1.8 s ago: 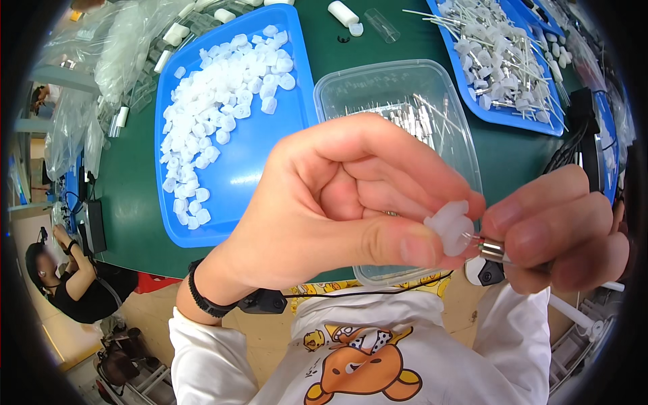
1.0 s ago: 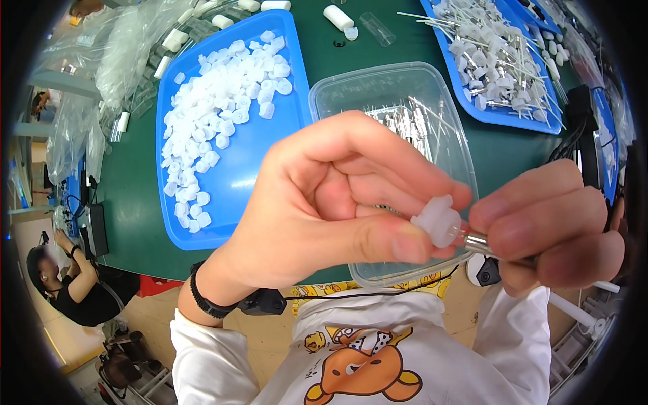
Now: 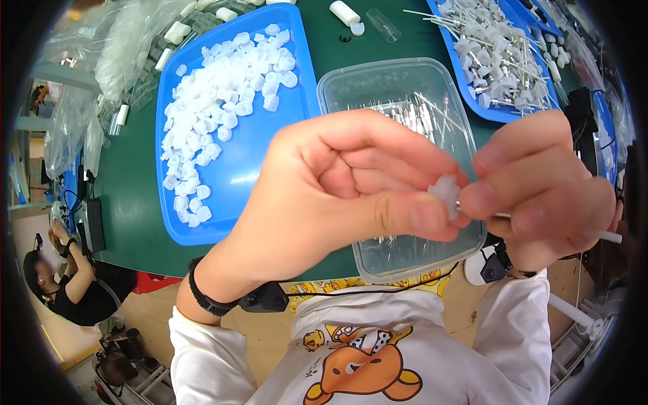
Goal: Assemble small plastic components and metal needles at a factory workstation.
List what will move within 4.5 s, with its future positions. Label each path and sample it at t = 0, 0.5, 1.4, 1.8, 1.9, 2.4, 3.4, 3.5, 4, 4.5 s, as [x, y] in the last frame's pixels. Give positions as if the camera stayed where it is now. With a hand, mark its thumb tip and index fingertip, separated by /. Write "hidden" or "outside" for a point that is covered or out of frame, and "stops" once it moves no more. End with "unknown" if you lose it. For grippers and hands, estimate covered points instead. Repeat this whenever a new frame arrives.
translucent white plastic cap: [446, 195] [456, 163] [460, 185] [466, 193] [466, 191] [458, 194] [443, 191] [439, 187] [428, 93] hidden
metal needle with white stem: [503, 216] [481, 111] [459, 123] [462, 128] [461, 126] [459, 129] [482, 129] [477, 126] [483, 63] hidden
left hand: [451, 212]/[418, 156] [409, 133]/[430, 153] [430, 208]/[439, 184] [431, 217]/[442, 188] [429, 212]/[440, 188] [427, 216]/[434, 185] [431, 197]/[431, 177] [430, 193]/[430, 177] [397, 123]/[411, 122] [346, 89]/[374, 97]
right hand: [485, 217]/[523, 216] [491, 113]/[467, 91] [468, 118]/[441, 115] [473, 125]/[441, 118] [475, 122]/[442, 116] [471, 128]/[441, 117] [477, 146]/[460, 123] [475, 145]/[454, 123] [491, 73]/[461, 58] [581, 173]/[563, 69]

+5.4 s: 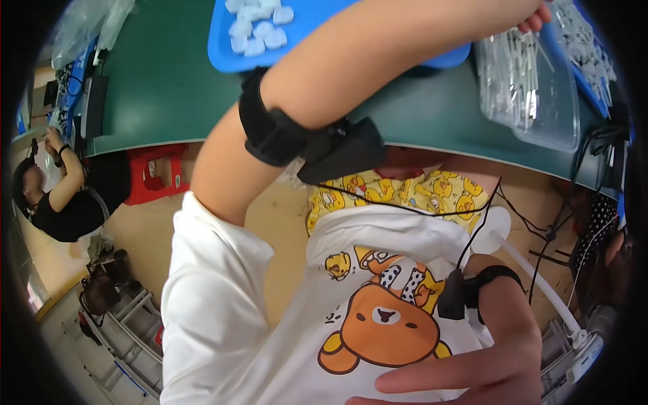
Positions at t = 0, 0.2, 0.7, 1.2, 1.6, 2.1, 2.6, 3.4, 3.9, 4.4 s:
right hand: outside outside [594, 117]/[596, 96] [555, 64]/[558, 60] [579, 100]/[578, 91] unknown

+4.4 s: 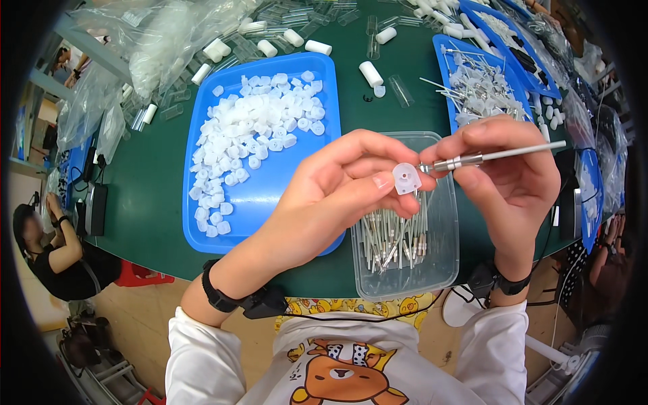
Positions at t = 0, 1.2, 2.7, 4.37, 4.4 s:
translucent white plastic cap: [406, 178] [390, 174] [389, 182] stops
metal needle with white stem: [488, 157] [477, 146] [460, 142] [452, 146] [452, 146]
left hand: [390, 176]/[408, 157] [377, 168]/[371, 171] [388, 178]/[388, 163] [379, 172]/[392, 159] [380, 172]/[393, 160]
right hand: [461, 168]/[472, 128] [468, 159]/[457, 129] [458, 149]/[449, 139] [450, 154]/[445, 144] [448, 155]/[444, 145]

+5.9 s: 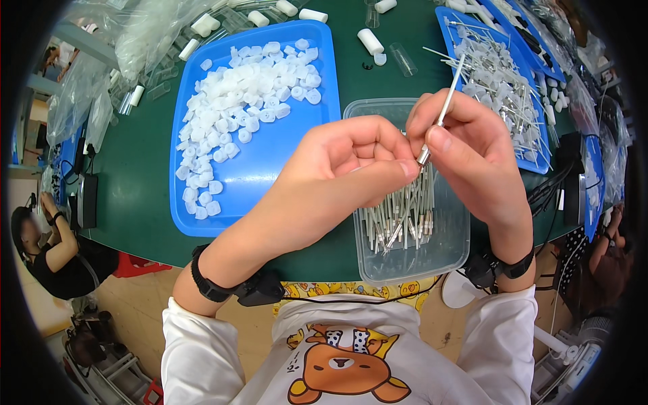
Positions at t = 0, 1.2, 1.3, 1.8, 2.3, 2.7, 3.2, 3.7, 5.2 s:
translucent white plastic cap: hidden hidden [353, 168] [386, 155] [392, 140] [397, 129] [420, 162] [418, 167] [418, 172]
metal needle with white stem: [440, 118] [454, 112] [471, 102] [488, 110] [509, 121] [514, 135] [521, 210] [505, 223] [509, 224]
left hand: [410, 170]/[410, 168] [389, 164]/[417, 159] [372, 153]/[423, 145] [410, 166]/[400, 131] [391, 122]/[383, 130] [393, 125]/[404, 96] [412, 198]/[409, 123] [410, 209]/[400, 137] [408, 222]/[412, 142]
right hand: [437, 135]/[414, 129] [455, 124]/[423, 110] [471, 116]/[441, 92] [477, 134]/[463, 94] [488, 139]/[487, 97] [484, 147]/[494, 104] [483, 205]/[522, 175] [472, 215]/[496, 195] [471, 216]/[500, 197]

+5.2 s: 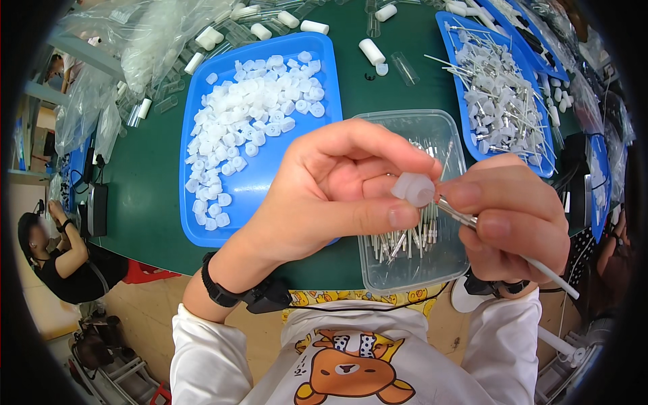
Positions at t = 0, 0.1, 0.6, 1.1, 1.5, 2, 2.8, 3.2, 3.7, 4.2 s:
translucent white plastic cap: [413, 189] [413, 191] [415, 193] [416, 195] [417, 196] [419, 198] [413, 188] [411, 179] [418, 150] [424, 159]
metal needle with white stem: [501, 240] [502, 243] [504, 247] [505, 250] [503, 252] [503, 253] [497, 206] [492, 176] [452, 114] [447, 119]
right hand: [466, 230]/[490, 216] [465, 229]/[489, 215] [464, 229]/[488, 223] [462, 241]/[488, 225] [453, 238]/[491, 232] [461, 244]/[483, 234] [446, 203]/[469, 186] [444, 182]/[455, 155] [449, 127]/[432, 114] [451, 132]/[428, 127]

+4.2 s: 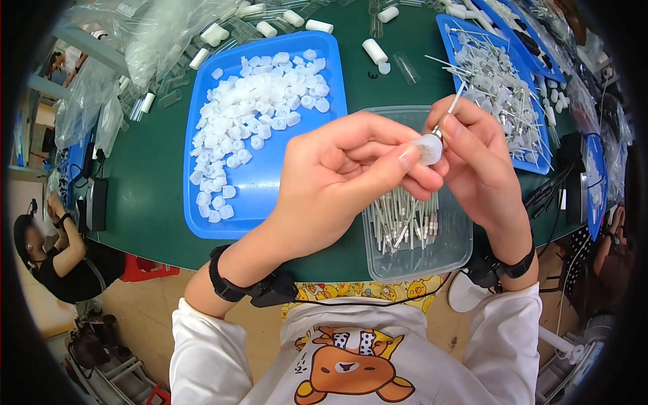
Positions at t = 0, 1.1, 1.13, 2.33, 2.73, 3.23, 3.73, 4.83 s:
translucent white plastic cap: [427, 149] [413, 144] [413, 144] [400, 151] [462, 65] hidden hidden hidden
metal needle with white stem: [449, 112] [453, 116] [453, 117] [443, 124] [512, 69] hidden hidden hidden
left hand: [407, 148]/[422, 141] [401, 148]/[405, 138] [400, 149]/[404, 139] [395, 150]/[390, 143] [397, 139]/[402, 107] [242, 182]/[231, 155] [228, 181]/[216, 158] [227, 181]/[222, 163]
right hand: [452, 124]/[431, 120] [445, 132]/[430, 115] [445, 132]/[430, 116] [441, 136]/[423, 132] [507, 75]/[488, 66] [476, 158]/[466, 132] [428, 165]/[423, 161] [435, 155]/[419, 143]

